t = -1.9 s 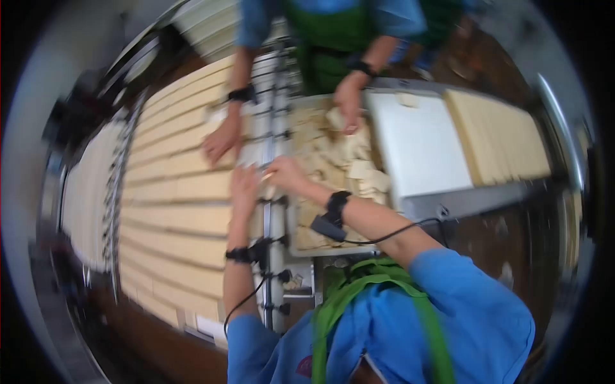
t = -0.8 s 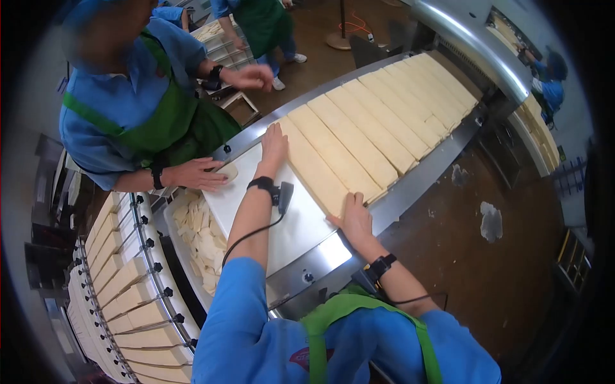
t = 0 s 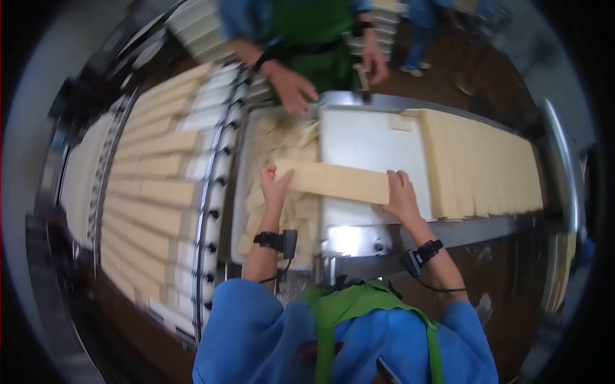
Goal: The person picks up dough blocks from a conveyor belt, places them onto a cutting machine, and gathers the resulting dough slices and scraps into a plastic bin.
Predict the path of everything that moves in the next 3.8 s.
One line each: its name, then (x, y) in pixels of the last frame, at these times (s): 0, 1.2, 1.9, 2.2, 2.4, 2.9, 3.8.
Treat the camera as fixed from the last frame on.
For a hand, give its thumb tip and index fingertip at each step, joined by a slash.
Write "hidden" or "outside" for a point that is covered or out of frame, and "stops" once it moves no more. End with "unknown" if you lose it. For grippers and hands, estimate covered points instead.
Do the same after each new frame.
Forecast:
long dough block: (332, 181) (159, 316) stops
long dough block: (454, 163) (454, 163) (454, 163) (454, 163) (454, 163) (453, 162) (349, 187)
dough end slice: hidden (191, 337) (232, 254) hidden hidden hidden hidden
left hand: (290, 170)/(275, 166) (137, 298)/(134, 296) (141, 269)/(132, 261) (203, 233)/(199, 216) (320, 208)/(323, 188) (436, 121)/(436, 110) (298, 177)/(280, 174)
right hand: (380, 202)/(390, 170) (191, 331)/(184, 322) (243, 252)/(236, 233) (414, 220)/(424, 209) (444, 215)/(464, 210) (441, 211)/(460, 205) (396, 202)/(404, 170)

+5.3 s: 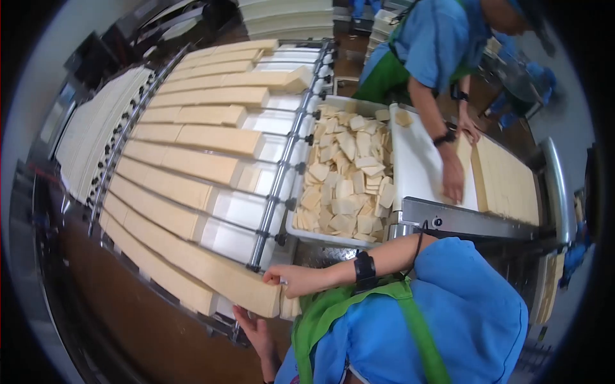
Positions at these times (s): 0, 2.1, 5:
long dough block: (226, 276) (483, 135) (483, 135)

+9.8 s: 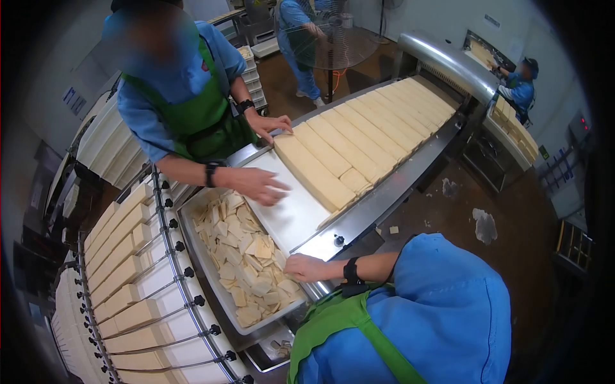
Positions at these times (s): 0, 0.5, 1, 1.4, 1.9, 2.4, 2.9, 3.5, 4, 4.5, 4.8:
long dough block: (321, 150) (321, 150) (321, 150) (321, 150) (321, 150) (321, 140) (292, 166) (208, 291) outside outside (181, 381)
small stack of dough slices: (355, 180) (355, 180) (355, 180) (355, 180) (348, 178) (346, 161) (326, 168) (228, 261) outside outside outside

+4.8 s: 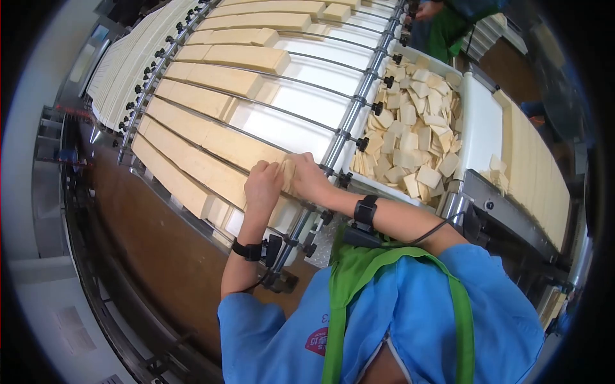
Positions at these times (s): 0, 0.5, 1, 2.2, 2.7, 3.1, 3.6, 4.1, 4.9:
long dough block: (512, 152) (512, 152) (512, 152) (489, 135) (441, 104) (299, 141) (282, 136) (250, 121) (250, 121)
long dough block: (527, 164) (527, 164) (527, 164) (527, 164) (527, 164) (527, 164) (527, 164) (527, 164) (491, 143)
small stack of dough slices: (287, 174) (285, 172) (288, 115) hidden hidden hidden hidden hidden hidden
dough end slice: hidden hidden hidden hidden hidden (361, 156) (355, 143) hidden hidden
left hand: (281, 173)/(276, 165) (280, 171)/(277, 164) (292, 115)/(283, 108) (492, 102)/(485, 90) (405, 74)/(389, 69) (244, 106)/(245, 113) (257, 90)/(251, 87) (496, 115)/(497, 101) (477, 109)/(470, 96)
right hand: (296, 178)/(292, 156) (291, 177)/(291, 157) (334, 156)/(330, 136) (505, 178)/(514, 169) (488, 140)/(499, 110) (362, 153)/(359, 126) (364, 143)/(359, 116) (515, 187)/(525, 192) (507, 180)/(520, 163)

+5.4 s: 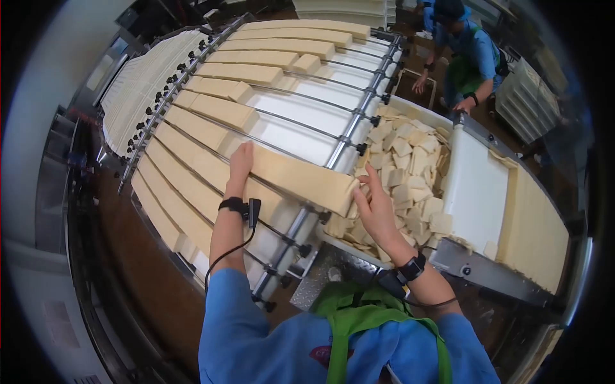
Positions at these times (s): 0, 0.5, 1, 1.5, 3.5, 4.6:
long dough block: (298, 178) (254, 156) (260, 161) stops
white bin full of dough scraps: (399, 178) (399, 178) (408, 157) (390, 127) hidden (511, 75)
white bin with a few dough slices: hidden hidden hidden hidden (373, 205) (445, 226)
small stack of dough slices: (350, 195) (383, 148) hidden hidden hidden hidden
left hand: (250, 142)/(248, 146) (311, 198)/(320, 185) (294, 242)/(304, 221) (282, 260)/(287, 240) (292, 243)/(293, 221) (433, 189)/(436, 171)
right hand: (359, 194)/(371, 167) (378, 167)/(392, 153) (367, 204)/(372, 201) (388, 136)/(389, 127) (385, 231)/(388, 231) (483, 239)/(497, 243)

